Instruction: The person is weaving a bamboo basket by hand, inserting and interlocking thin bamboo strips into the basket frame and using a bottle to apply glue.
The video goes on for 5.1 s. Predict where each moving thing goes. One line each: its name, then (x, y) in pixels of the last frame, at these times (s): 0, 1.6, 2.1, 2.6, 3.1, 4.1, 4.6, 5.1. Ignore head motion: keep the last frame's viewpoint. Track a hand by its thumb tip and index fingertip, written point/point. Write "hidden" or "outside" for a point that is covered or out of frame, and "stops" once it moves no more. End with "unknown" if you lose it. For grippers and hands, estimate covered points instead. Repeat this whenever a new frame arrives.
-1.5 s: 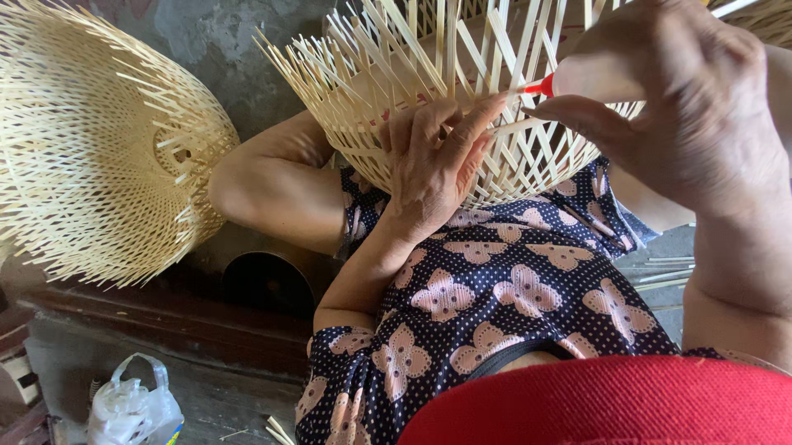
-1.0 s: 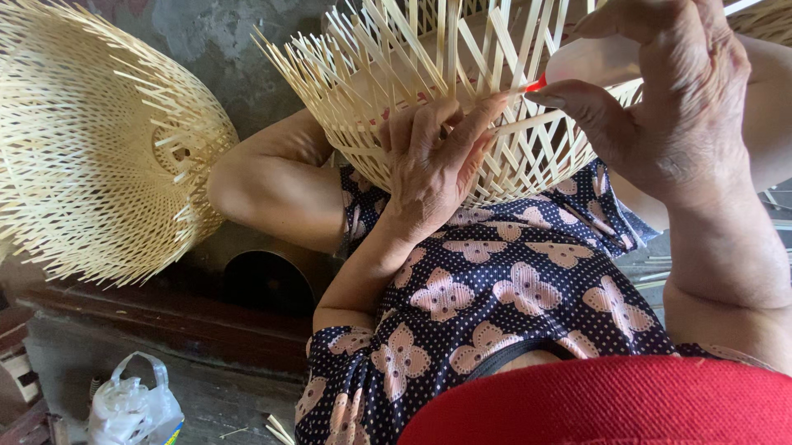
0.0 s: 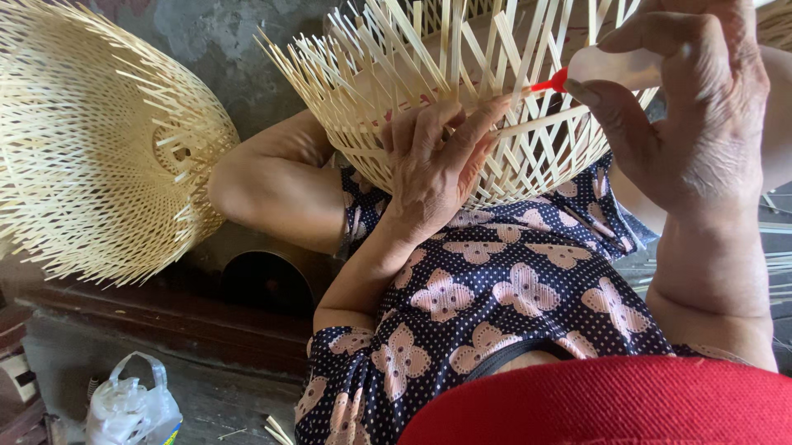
unfinished woven bamboo basket: (468, 93) (559, 85) (545, 87) (486, 88) (479, 97) (466, 97) stops
glue bottle with red nozzle: (606, 70) hidden (769, 234) (717, 261) stops
left hand: (498, 139)/(494, 105) (501, 138)/(488, 98) (497, 128)/(484, 92) (484, 132)/(474, 95) (489, 139)/(481, 103) (493, 132)/(474, 103) (489, 131)/(477, 100) (486, 130)/(476, 100)

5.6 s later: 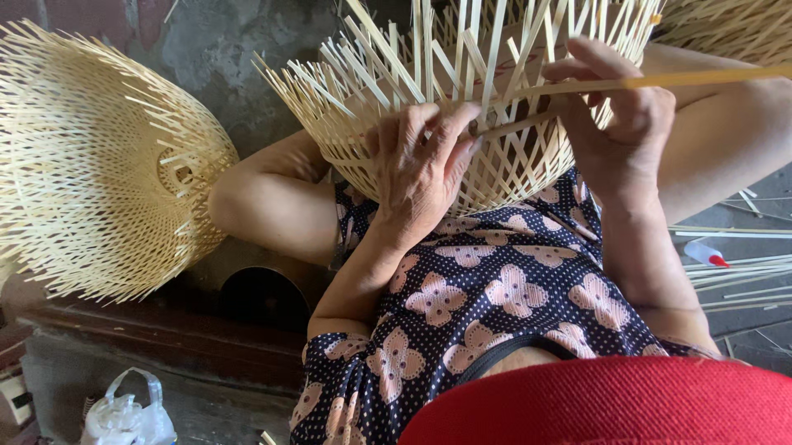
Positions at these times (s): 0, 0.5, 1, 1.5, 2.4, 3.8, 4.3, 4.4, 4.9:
unfinished woven bamboo basket: (464, 101) (465, 104) (450, 107) (449, 106) (452, 106) (447, 107) (459, 106) (464, 106) (476, 98)
left hand: (479, 140)/(468, 108) (482, 140)/(466, 110) (476, 136)/(468, 108) (479, 136)/(468, 106) (476, 135)/(467, 106) (481, 151)/(424, 109) (475, 152)/(413, 117) (467, 151)/(405, 130) (334, 112)/(304, 110)
right hand: (557, 91)/(577, 55) (539, 63)/(542, 38) (543, 71)/(559, 66) (568, 97)/(577, 103) (543, 78)/(557, 73) (455, 94)/(457, 71) (462, 124)/(457, 119) (498, 132)/(500, 120) (672, 5)/outside

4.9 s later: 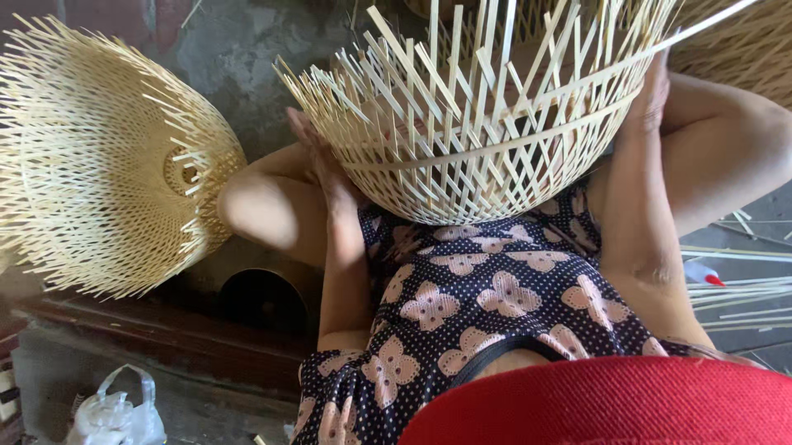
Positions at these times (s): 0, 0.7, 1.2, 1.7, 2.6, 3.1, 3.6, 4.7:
unfinished woven bamboo basket: (476, 114) (482, 112) (466, 113) (459, 112) (461, 117) (459, 117) (464, 119) (464, 113)
left hand: (338, 118)/(307, 113) (327, 107)/(327, 106) (481, 154)/(445, 113) (472, 143)/(439, 103) (468, 141)/(432, 98) (475, 147)/(457, 92) (485, 151)/(453, 95) (483, 148)/(449, 87)
right hand: (661, 41)/(631, 30) (670, 48)/(631, 38) (671, 96)/(703, 25) (592, 125)/(611, 96) (504, 178)/(528, 126) (541, 111)/(553, 97) (502, 111)/(510, 97) (533, 113)/(546, 100)

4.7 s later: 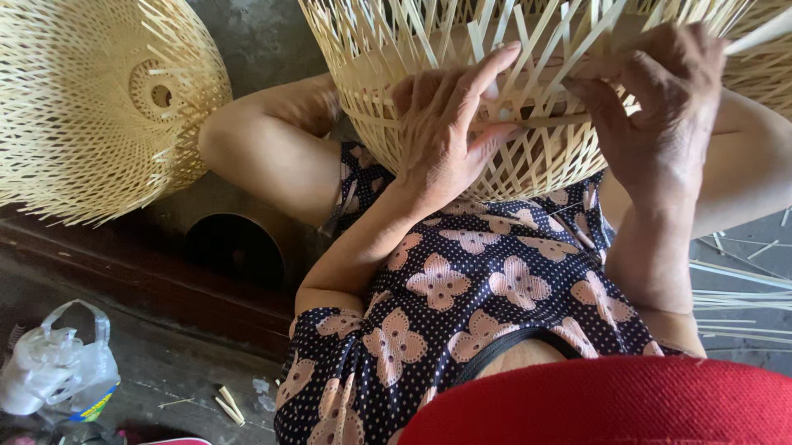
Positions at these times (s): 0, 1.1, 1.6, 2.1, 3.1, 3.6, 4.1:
left hand: (519, 126)/(507, 48) (510, 130)/(487, 49) (509, 101)/(492, 47) (492, 96)/(491, 51) (506, 100)/(493, 46) (513, 98)/(497, 55) (506, 109)/(517, 72)
right hand: (580, 93)/(598, 81) (550, 124)/(586, 84) (525, 162)/(552, 126) (535, 167)/(563, 124) (529, 130)/(541, 136) (618, 90)/(626, 86) (587, 74)/(602, 58)

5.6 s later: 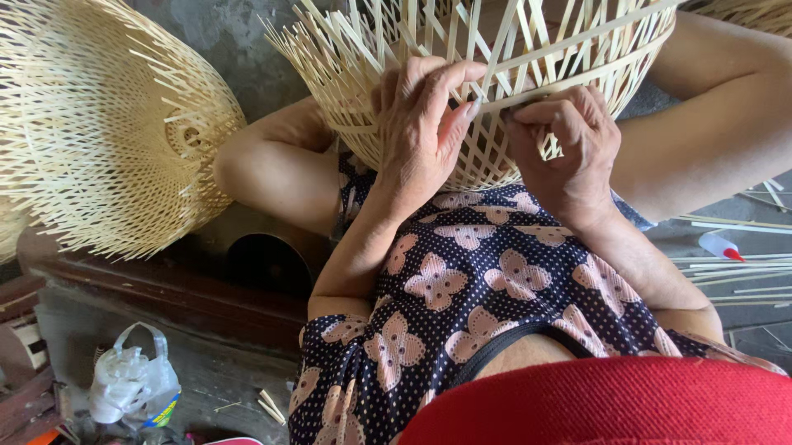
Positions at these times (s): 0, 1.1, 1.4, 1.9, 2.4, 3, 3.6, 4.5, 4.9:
unfinished woven bamboo basket: (483, 77) (477, 78) (472, 77) (474, 78) (473, 77) (457, 79) (458, 82) (468, 76) (466, 75)
right hand: (515, 116)/(528, 122) (567, 139)/(571, 119) (563, 132)/(575, 109) (587, 75)/(594, 53) (519, 70)/(517, 53) (539, 98)/(545, 93) (537, 67)/(554, 44) (540, 64)/(540, 49) (531, 44)/(542, 31)

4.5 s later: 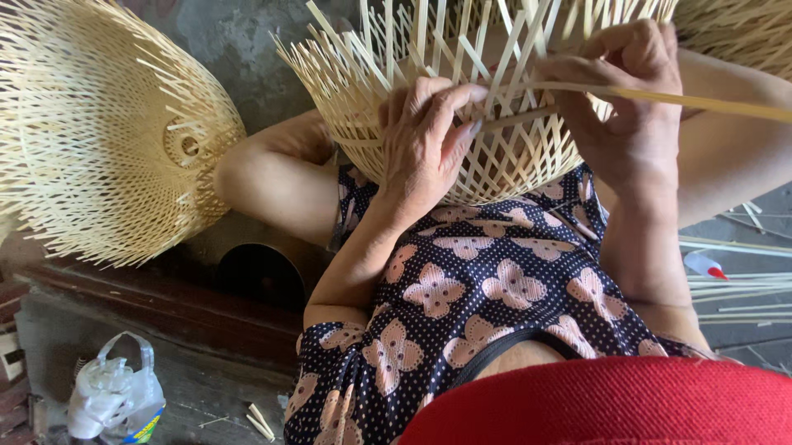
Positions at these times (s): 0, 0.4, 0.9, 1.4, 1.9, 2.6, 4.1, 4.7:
unfinished woven bamboo basket: (476, 93) (474, 92) (472, 95) (470, 93) (473, 97) (472, 95) (470, 96) (457, 100)
left hand: (475, 117)/(474, 88) (474, 118)/(473, 89) (479, 120)/(475, 90) (473, 118)/(474, 87) (477, 119)/(474, 90) (480, 120)/(476, 91) (499, 140)/(468, 111) (472, 133)/(425, 107)
right hand: (543, 83)/(545, 70) (535, 66)/(545, 55) (581, 93)/(591, 80) (564, 114)/(588, 73) (605, 67)/(611, 48) (577, 84)/(592, 80) (498, 79)/(507, 70) (534, 88)/(572, 48)

